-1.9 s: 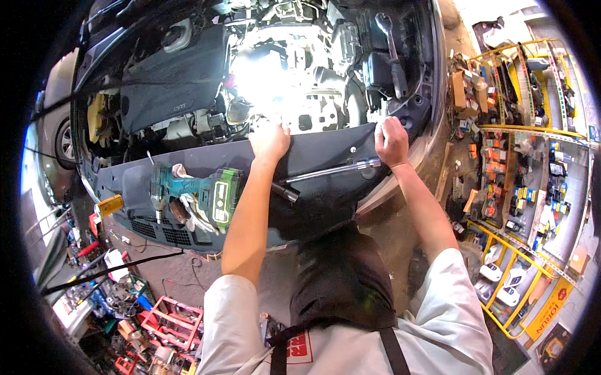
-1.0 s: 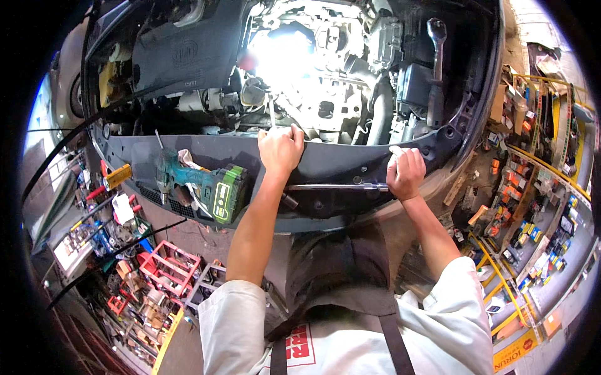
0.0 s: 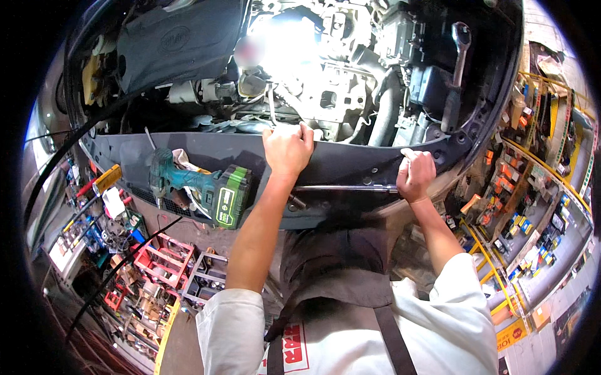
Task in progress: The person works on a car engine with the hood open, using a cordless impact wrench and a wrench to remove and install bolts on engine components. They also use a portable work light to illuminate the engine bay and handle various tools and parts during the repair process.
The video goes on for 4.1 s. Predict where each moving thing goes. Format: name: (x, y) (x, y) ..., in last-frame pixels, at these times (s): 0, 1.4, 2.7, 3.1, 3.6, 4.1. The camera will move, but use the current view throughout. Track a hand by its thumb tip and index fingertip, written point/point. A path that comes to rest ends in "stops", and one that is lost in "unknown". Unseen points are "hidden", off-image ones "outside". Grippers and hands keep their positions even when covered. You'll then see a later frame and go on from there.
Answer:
black battery terminal fuse box with cables: (306, 19) (306, 19) (306, 19) (296, 16) (343, 49) (357, 111)
right hand: (405, 161)/(405, 151) (406, 160)/(405, 153) (335, 40)/(340, 24) (317, 17)/(306, 5) (352, 47)/(353, 29) (368, 99)/(357, 89)

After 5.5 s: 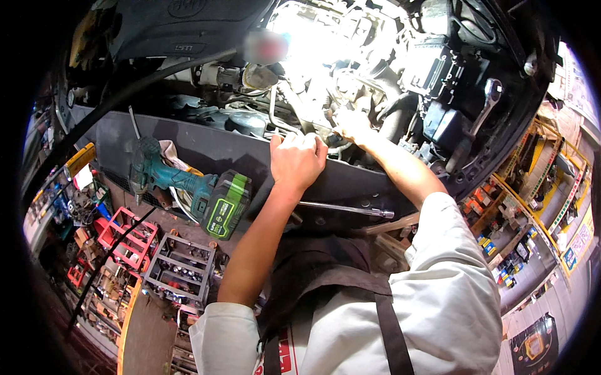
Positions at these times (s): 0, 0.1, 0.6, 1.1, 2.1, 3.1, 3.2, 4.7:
corded work light with red socket: (289, 43) (289, 43) (289, 43) (289, 43) (383, 20) (332, 13) (323, 15) (314, 11)
black battery terminal fuse box with cables: hidden hidden hidden (338, 137) hidden (338, 120) (337, 121) hidden
left hand: (320, 138)/(311, 150) (321, 138)/(312, 151) (317, 143)/(309, 155) (313, 142)/(306, 151) (356, 14)/(349, 2) (308, 26)/(318, 14) (306, 31)/(313, 18) (313, 19)/(309, 9)
right hand: (334, 130)/(342, 122) (332, 132)/(340, 124) (325, 130)/(332, 126) (338, 115)/(339, 109) (336, 100)/(338, 77) (344, 115)/(338, 104) (344, 119)/(337, 107) (352, 126)/(353, 121)

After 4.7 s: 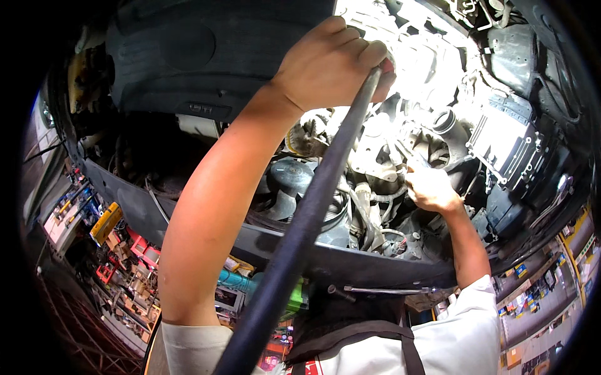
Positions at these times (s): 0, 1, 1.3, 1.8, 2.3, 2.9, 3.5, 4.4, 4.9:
left hand: (383, 72)/(377, 55) (370, 60)/(369, 47) (375, 64)/(370, 46) (372, 61)/(368, 45) (377, 64)/(371, 45) (374, 63)/(367, 45) (375, 63)/(368, 46) (373, 62)/(367, 44) (381, 61)/(379, 43)
right hand: (410, 185)/(411, 180) (387, 176)/(382, 169) (388, 176)/(384, 171) (388, 175)/(384, 170) (388, 174)/(370, 149) (388, 176)/(372, 149) (391, 174)/(374, 148) (390, 175)/(377, 154) (390, 177)/(381, 162)

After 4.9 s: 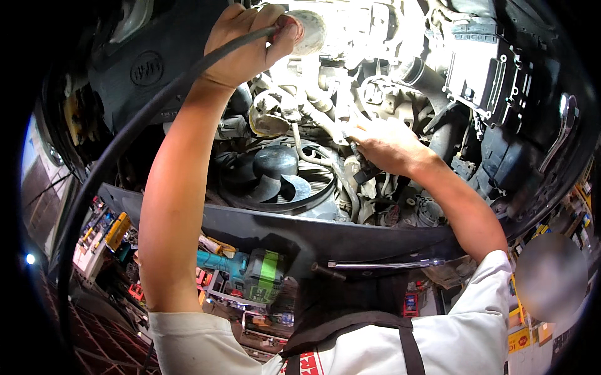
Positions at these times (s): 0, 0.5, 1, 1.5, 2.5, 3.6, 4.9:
corded work light with red socket: (302, 32) (301, 40) (300, 42) (295, 46) (295, 45) (293, 43) (282, 6)
black battery terminal fuse box with cables: (372, 169) (370, 167) (363, 143) stops
left hand: (295, 25)/(289, 10) (297, 22)/(283, 20) (301, 14)/(279, 14) (299, 18)/(277, 21) (296, 19)/(279, 16) (294, 18)/(279, 17) (286, 25)/(281, 6)
right hand: (363, 141)/(351, 127) (363, 142)/(352, 129) (353, 56)/(356, 57) (348, 51)/(349, 51) (341, 51)/(342, 47) (340, 51)/(341, 42) (323, 59)/(325, 43)

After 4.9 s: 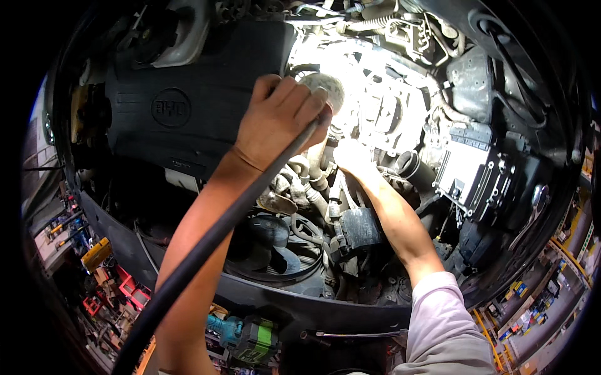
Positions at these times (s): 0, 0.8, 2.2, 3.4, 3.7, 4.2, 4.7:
right hand: (331, 140)/(335, 124) (338, 90)/(331, 81) (353, 91)/(349, 88) (375, 118)/(388, 113) (371, 119)/(386, 109) (368, 121)/(380, 112) (369, 127)/(386, 109)

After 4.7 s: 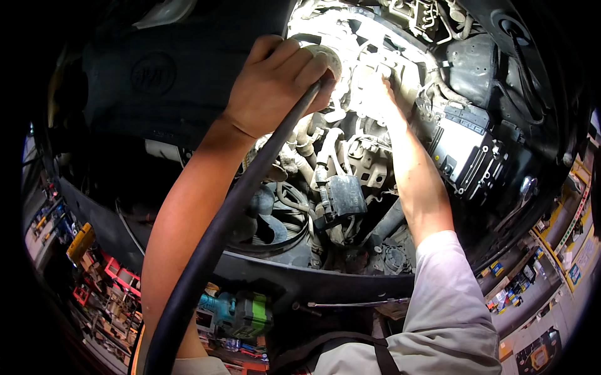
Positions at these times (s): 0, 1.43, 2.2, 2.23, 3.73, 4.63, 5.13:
corded work light with red socket: (324, 66) (324, 81) (319, 82) (319, 83) (324, 88) stops
left hand: (322, 76)/(323, 66) (325, 90)/(314, 84) (317, 87)/(307, 86) (316, 87)/(307, 86) (320, 85)/(309, 84) (323, 87)/(309, 83) (325, 88)/(310, 82)
right hand: (359, 96)/(378, 79) (353, 50)/(341, 52) (351, 63)/(343, 59) (353, 66)/(345, 62) (325, 89)/(330, 73) (303, 101)/(307, 84) (317, 95)/(322, 80)

